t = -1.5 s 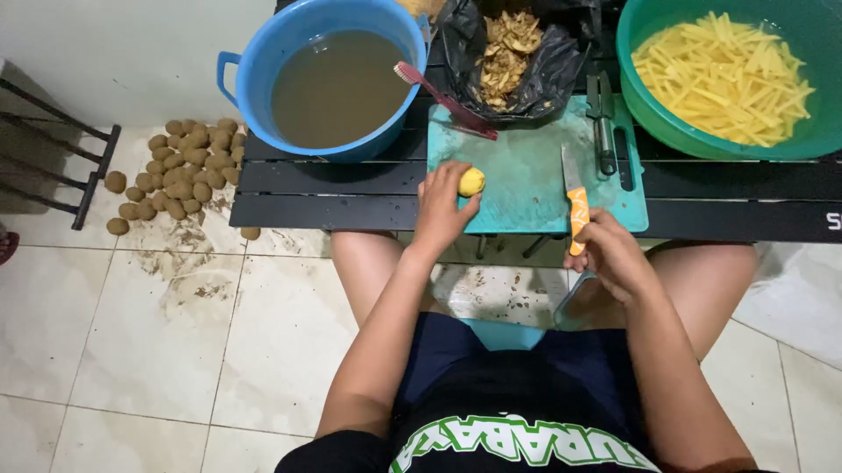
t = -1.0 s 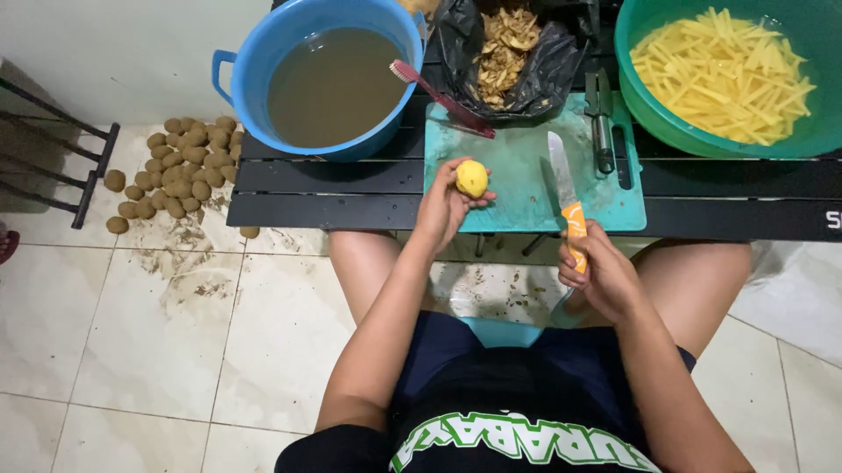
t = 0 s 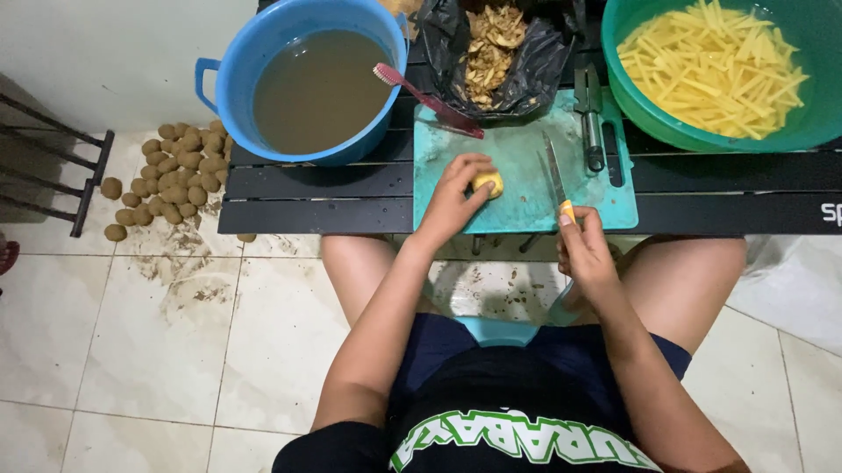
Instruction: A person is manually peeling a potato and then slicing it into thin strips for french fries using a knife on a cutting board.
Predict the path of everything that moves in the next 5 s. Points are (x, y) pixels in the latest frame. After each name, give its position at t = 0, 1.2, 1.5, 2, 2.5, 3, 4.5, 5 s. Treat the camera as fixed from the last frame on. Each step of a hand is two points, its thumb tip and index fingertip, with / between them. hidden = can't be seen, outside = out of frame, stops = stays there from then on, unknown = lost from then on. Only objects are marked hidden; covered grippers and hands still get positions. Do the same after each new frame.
orange-handled knife: (560, 192) (523, 185) (519, 181) (513, 174) (513, 177) (507, 178) (538, 205) (539, 223)
peeled potato: (488, 184) (494, 170) (497, 167) (500, 166) (501, 169) (499, 169) (484, 166) (480, 176)
left hand: (490, 187)/(495, 172) (494, 181)/(490, 160) (497, 179)/(493, 165) (500, 175)/(497, 161) (501, 179)/(498, 163) (496, 178)/(493, 164) (490, 182)/(482, 156) (494, 184)/(479, 164)
right hand: (567, 219)/(559, 215) (534, 213)/(538, 201) (532, 208)/(530, 189) (526, 203)/(524, 186) (526, 211)/(522, 190) (520, 218)/(515, 197) (551, 225)/(547, 203) (555, 251)/(550, 226)

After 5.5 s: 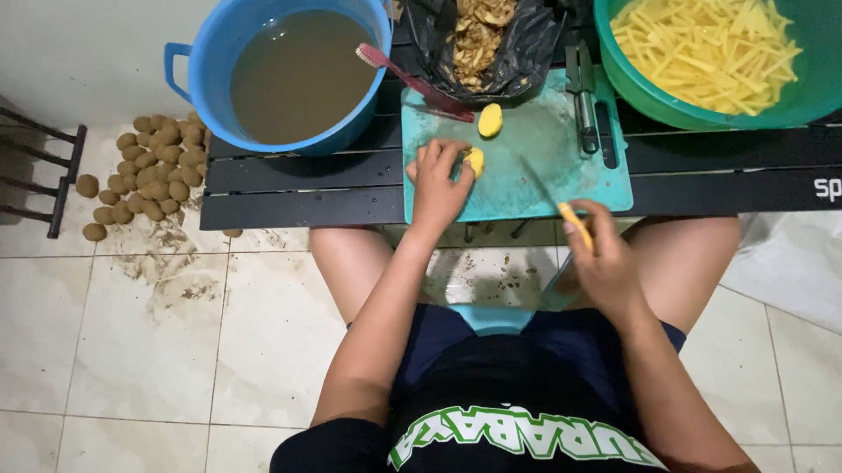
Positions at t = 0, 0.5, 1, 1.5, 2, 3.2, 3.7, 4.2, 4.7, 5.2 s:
orange-handled knife: (555, 204) (547, 200) (517, 188) (509, 185) (508, 185) (511, 189) (511, 187) (503, 190) stops
peeled potato: (474, 162) (471, 166) (486, 175) stops
left hand: (468, 164)/(467, 153) (470, 186)/(477, 150) (499, 196)/(480, 162) (495, 192)/(477, 166) (495, 192)/(476, 168) stops
right hand: (569, 229)/(571, 204) (561, 224)/(560, 208) (531, 211)/(534, 198) (526, 204)/(529, 199) (519, 211)/(529, 214) (519, 212)/(528, 213) (519, 210)/(528, 214) (510, 221)/(520, 214) (509, 216)/(525, 219) (509, 219)/(520, 210)

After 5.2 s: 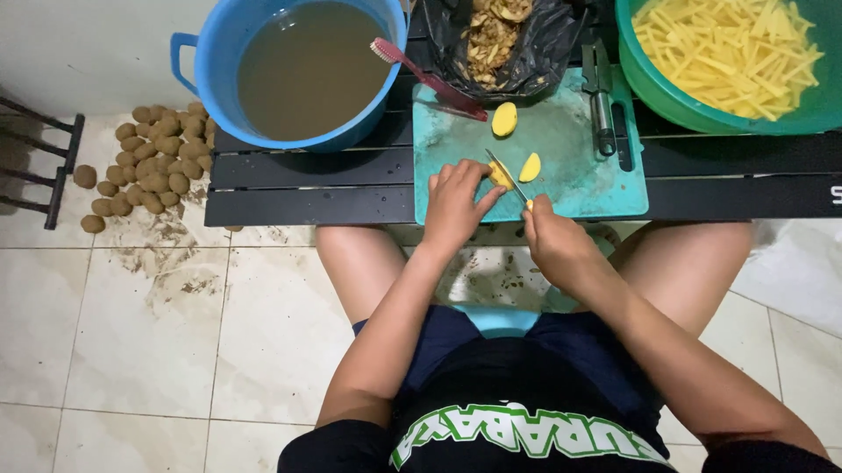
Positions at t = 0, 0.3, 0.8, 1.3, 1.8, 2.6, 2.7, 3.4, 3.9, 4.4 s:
orange-handled knife: (516, 188) (516, 189) (522, 197) (546, 197) (537, 203) (505, 194) (504, 194) (501, 197) (513, 205) (523, 214)
peeled potato: (500, 175) (499, 174) (497, 175) (499, 178) (480, 176) (485, 182) (486, 182) (486, 183) (483, 180) (475, 176)
potato slice: hidden hidden (505, 176) (513, 178) (532, 161) stops
left hand: (504, 191)/(489, 175) (504, 190)/(488, 176) (501, 191)/(488, 175) (493, 180)/(499, 163) (493, 191)/(478, 168) (479, 179)/(477, 174) (479, 178)/(478, 174) (479, 178)/(476, 175) (479, 186)/(473, 174) (470, 184)/(471, 171)
right hand: (524, 221)/(534, 212) (523, 218)/(536, 207) (529, 225)/(540, 227) (553, 217)/(565, 230) (548, 231)/(559, 240) (517, 230)/(525, 212) (518, 230)/(523, 212) (507, 229)/(518, 212) (520, 220)/(521, 234) (531, 238)/(546, 253)

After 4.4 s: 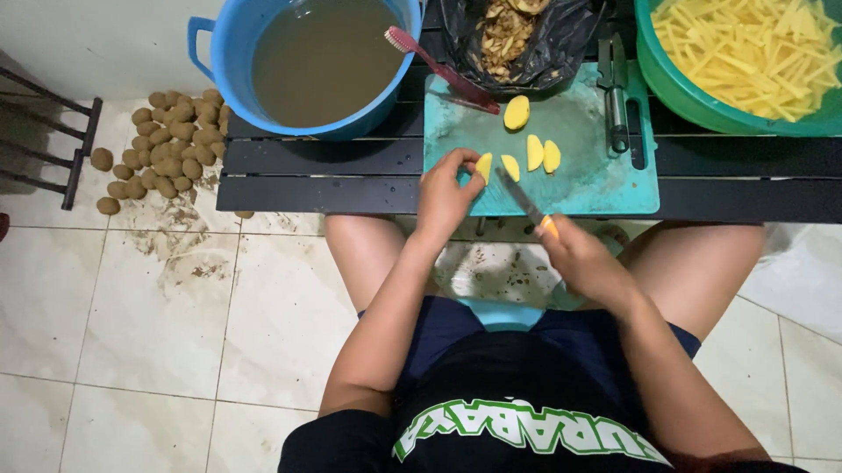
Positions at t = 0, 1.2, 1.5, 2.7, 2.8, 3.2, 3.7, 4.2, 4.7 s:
orange-handled knife: (530, 208) (547, 191) (563, 179) (540, 223) (540, 223) (543, 226) (544, 225) (562, 218) (554, 233)
peeled potato: (483, 168) (498, 170) (498, 168) (533, 184) (533, 184) (537, 189) (538, 192) (540, 218) (547, 201)
left hand: (478, 176)/(479, 163) (497, 175)/(494, 163) (495, 170)/(502, 157) (526, 194)/(534, 176) (527, 195)/(533, 178) (532, 202)/(537, 184) (530, 210)/(535, 188) (533, 214)/(539, 195) (534, 213)/(549, 192)
right hand: (537, 232)/(552, 248) (574, 200)/(559, 216) (579, 204)/(569, 211) (548, 248)/(560, 192) (546, 250)/(557, 195) (549, 251)/(557, 207) (548, 256)/(559, 211) (572, 254)/(579, 208) (559, 265)/(584, 205)

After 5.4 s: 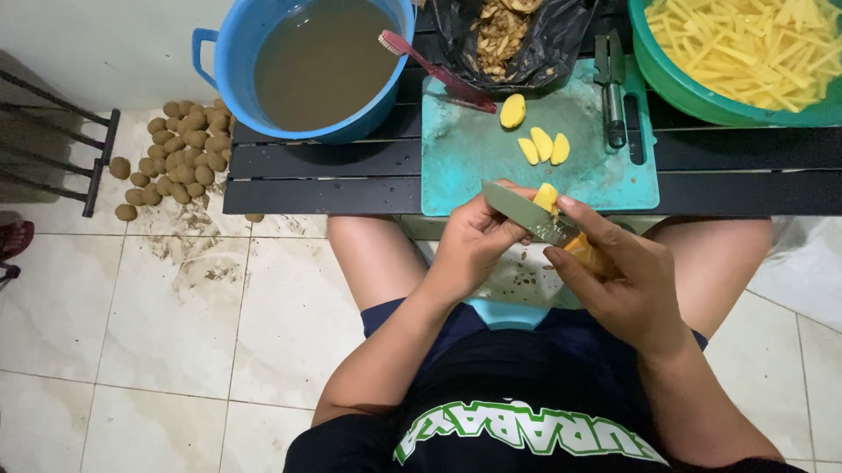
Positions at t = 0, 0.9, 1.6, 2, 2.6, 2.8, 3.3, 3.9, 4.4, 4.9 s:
peeled potato: (543, 200) (549, 203) (545, 199) (544, 201) (548, 204) (547, 221) (542, 201) stops

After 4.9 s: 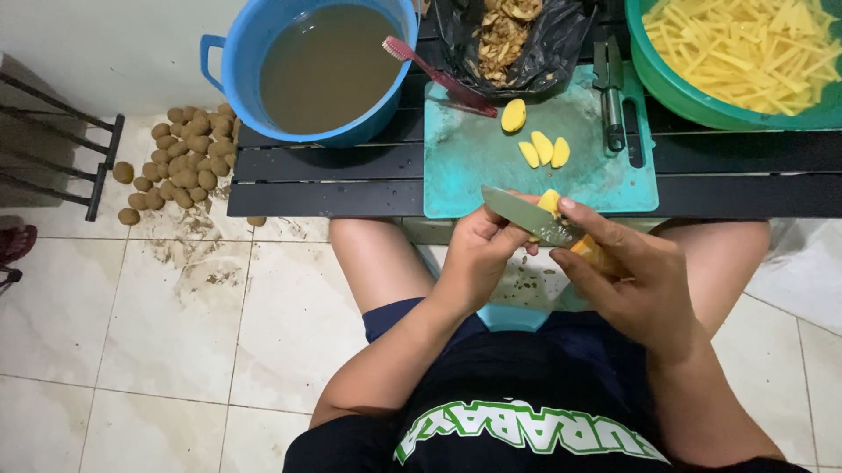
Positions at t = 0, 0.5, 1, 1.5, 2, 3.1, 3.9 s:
orange-handled knife: (550, 229) (559, 231) (553, 233) (550, 229) (573, 214) (541, 224) (543, 210)
peeled potato: (547, 205) (544, 201) (546, 205) (549, 208) (542, 221) (540, 204) (535, 213)
right hand: (558, 260)/(569, 205) (567, 265)/(584, 195) (562, 263)/(579, 196) (560, 260)/(568, 206) (580, 254)/(589, 198) (552, 252)/(560, 202) (546, 234)/(553, 192)

